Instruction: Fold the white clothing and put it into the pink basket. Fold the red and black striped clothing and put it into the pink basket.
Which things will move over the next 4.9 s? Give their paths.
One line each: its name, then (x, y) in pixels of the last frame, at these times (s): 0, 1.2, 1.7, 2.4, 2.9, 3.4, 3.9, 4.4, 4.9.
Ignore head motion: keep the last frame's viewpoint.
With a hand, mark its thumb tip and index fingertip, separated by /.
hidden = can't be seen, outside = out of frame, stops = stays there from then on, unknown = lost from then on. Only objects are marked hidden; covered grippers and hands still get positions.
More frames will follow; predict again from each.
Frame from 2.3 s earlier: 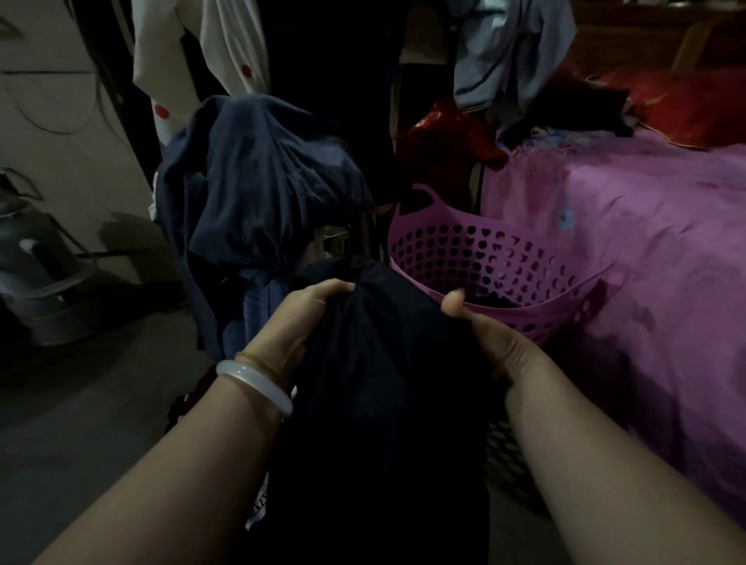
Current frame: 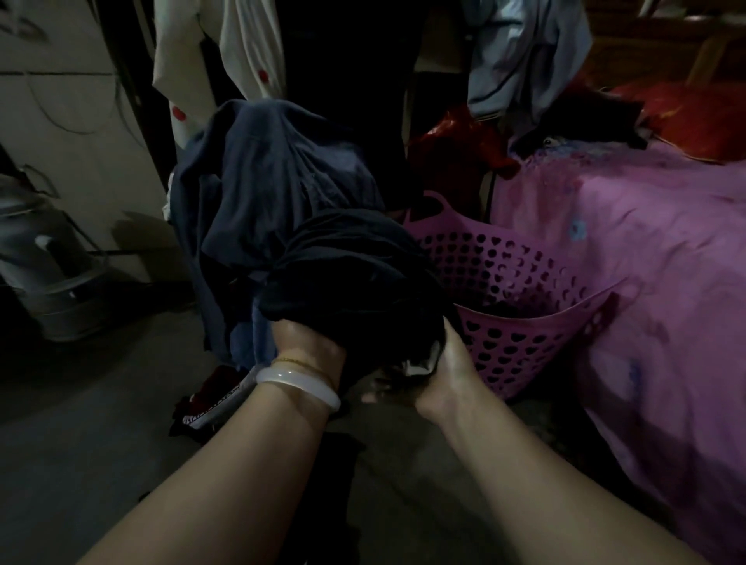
plain black garment: (356, 285) (531, 189) (488, 302) stops
red, black and white striped sweater: (216, 402) (216, 402) (216, 402) (216, 402) (206, 447) (262, 408) (371, 411) (399, 430) (362, 433)
left hand: (305, 369)/(321, 329) (479, 194)/(470, 211) (415, 285)/(424, 273) (257, 476)/(270, 457) (239, 507)/(252, 486) (297, 411)/(291, 392) (338, 372)/(347, 372) (378, 385)/(378, 379) (387, 346)/(389, 329)
right hand: (432, 309)/(389, 317) (562, 203)/(532, 203) (510, 281)/(513, 282) (301, 460)/(297, 463) (266, 493)/(272, 501) (343, 351)/(323, 356) (404, 353)/(405, 361) (404, 317)/(390, 335) (370, 380)/(367, 321)

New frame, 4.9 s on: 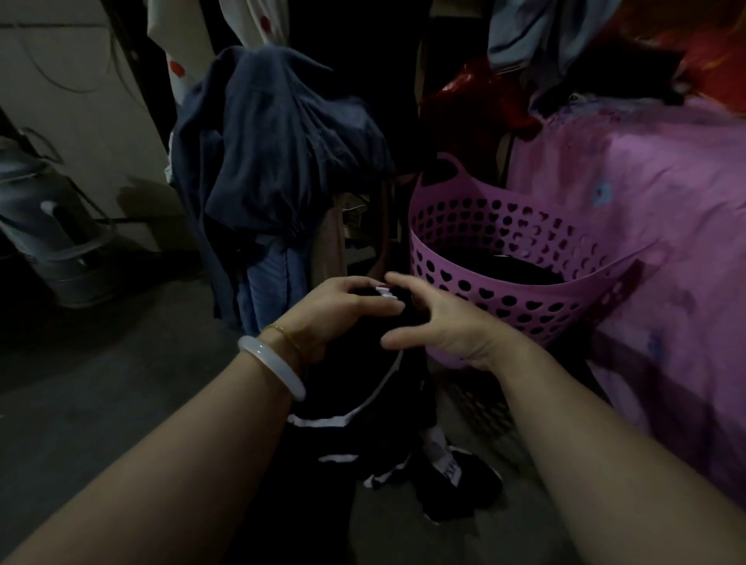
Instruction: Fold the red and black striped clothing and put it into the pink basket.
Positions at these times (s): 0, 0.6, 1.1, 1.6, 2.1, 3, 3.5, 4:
red, black and white striped sweater: (373, 390) (394, 370) (382, 374) (380, 363) (407, 334) (369, 353) (360, 325) (361, 306)
left hand: (398, 310)/(400, 293) (357, 317)/(356, 307) (336, 290)/(342, 291) (368, 233)/(390, 237) (381, 346)/(381, 288) (388, 272)/(397, 263) (358, 248)/(361, 241) (345, 203)/(361, 200)
right hand: (380, 344)/(377, 285) (433, 288)/(440, 278) (394, 327)/(387, 295) (373, 314)/(368, 268) (425, 257)/(413, 249) (383, 303)/(382, 267) (403, 272)/(412, 235) (418, 345)/(411, 335)

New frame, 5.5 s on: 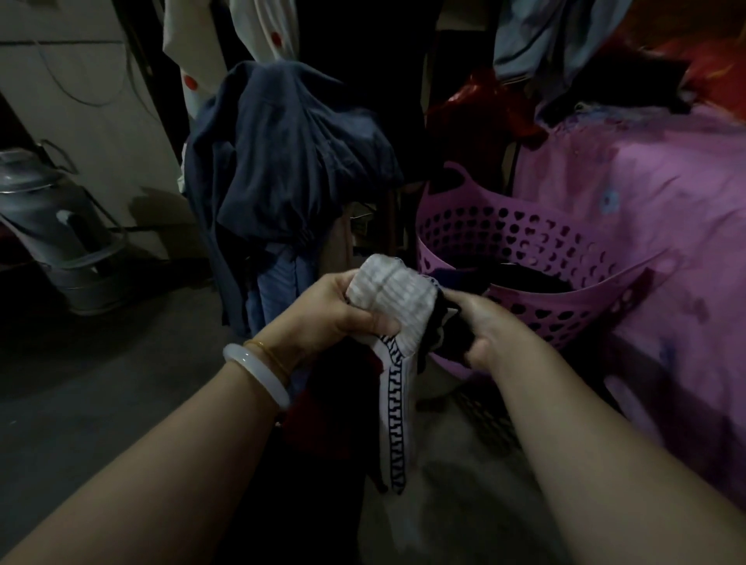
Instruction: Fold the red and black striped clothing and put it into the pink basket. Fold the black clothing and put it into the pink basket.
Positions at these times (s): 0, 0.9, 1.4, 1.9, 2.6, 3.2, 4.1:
red, black and white striped sweater: (379, 344) (405, 284) (389, 263) (364, 279) (398, 296) (529, 193) (510, 280)
left hand: (394, 334)/(403, 303) (367, 386)/(364, 293) (380, 320)/(374, 301) (312, 283)/(332, 278) (348, 273)/(377, 296) (501, 179)/(494, 185) (346, 324)/(360, 314)
right hand: (418, 284)/(407, 304) (424, 236)/(423, 242) (412, 216)/(403, 224) (423, 288)/(394, 308) (420, 280)/(424, 279) (568, 167)/(567, 177) (360, 315)/(358, 307)

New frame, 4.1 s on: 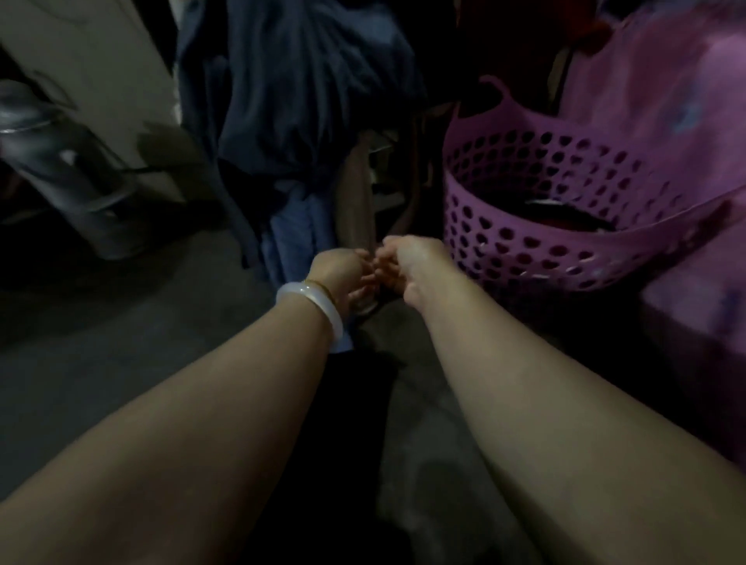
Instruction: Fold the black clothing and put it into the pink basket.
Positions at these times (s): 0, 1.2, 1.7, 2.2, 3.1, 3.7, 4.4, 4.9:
black pants with white trim: (332, 466) (337, 412) (408, 354) (413, 378) (438, 335) (437, 341) (447, 335) (433, 329)
left hand: (366, 268)/(381, 257) (351, 324)/(363, 314) (349, 253)/(380, 282) (416, 312)/(419, 308) (406, 344)/(408, 316) (346, 301)/(346, 285) (377, 286)/(372, 268) (416, 215)/(446, 232)
right hand: (381, 259)/(378, 249) (366, 354)/(354, 325) (455, 279)/(437, 278) (416, 339)/(399, 271) (522, 223)/(516, 210) (535, 216)/(521, 217) (547, 240)/(541, 245) (418, 267)/(433, 218)

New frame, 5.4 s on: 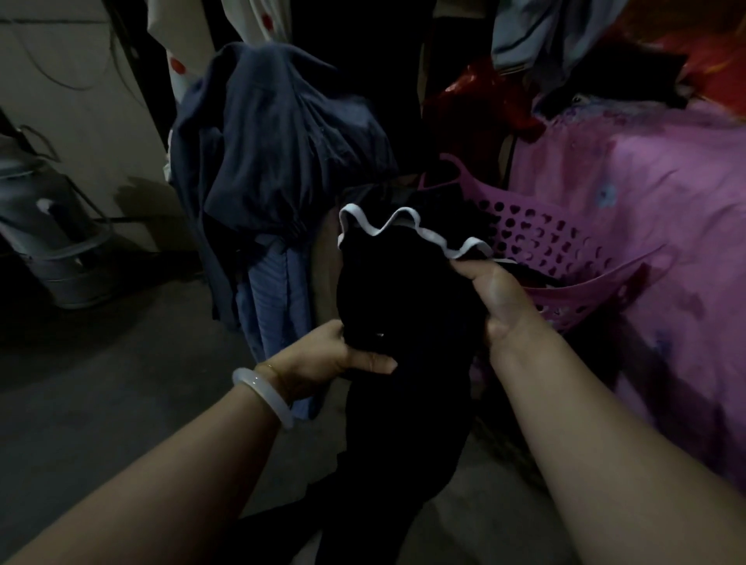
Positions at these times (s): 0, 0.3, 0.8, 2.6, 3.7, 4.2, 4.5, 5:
black pants with white trim: (408, 350) (405, 372) (384, 398) (364, 342) (406, 282) (404, 291) (402, 296) (401, 305)
left hand: (392, 368)/(400, 341) (397, 339)/(408, 320) (397, 344)/(403, 324) (301, 281)/(311, 267) (397, 370)/(380, 336) unknown
right hand: (430, 264)/(420, 262) (441, 294)/(448, 262) (433, 324)/(445, 309) (425, 317)/(420, 315) (436, 229)/(467, 251) unknown

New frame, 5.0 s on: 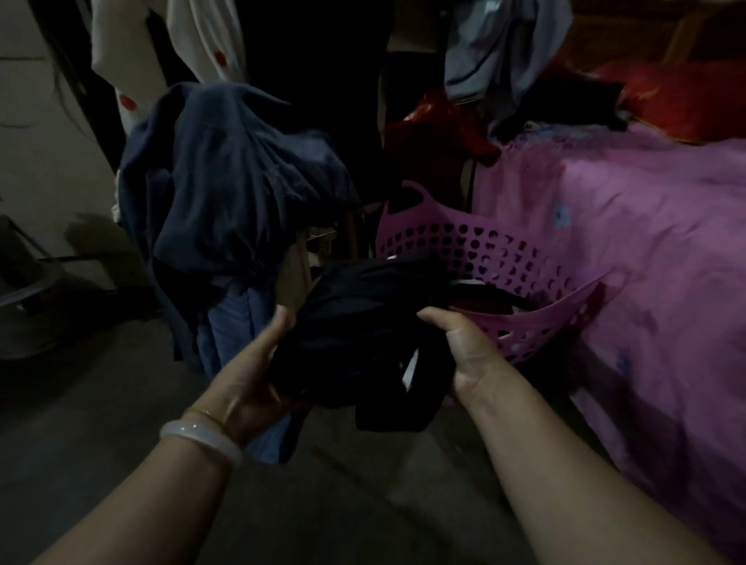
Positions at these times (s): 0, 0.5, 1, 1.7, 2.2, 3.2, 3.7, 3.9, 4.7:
black pants with white trim: (367, 340) (454, 210) (450, 280) (450, 280) (450, 280) hidden hidden hidden hidden
large black garment: (312, 56) (312, 56) (312, 56) (312, 56) (312, 56) (312, 56) outside outside outside
left hand: (290, 310)/(332, 327) (430, 183)/(426, 187) (415, 212)/(389, 202) outside outside outside outside outside outside
right hand: (406, 318)/(394, 321) (507, 189)/(488, 192) (517, 225)/(540, 217) outside outside outside outside outside outside

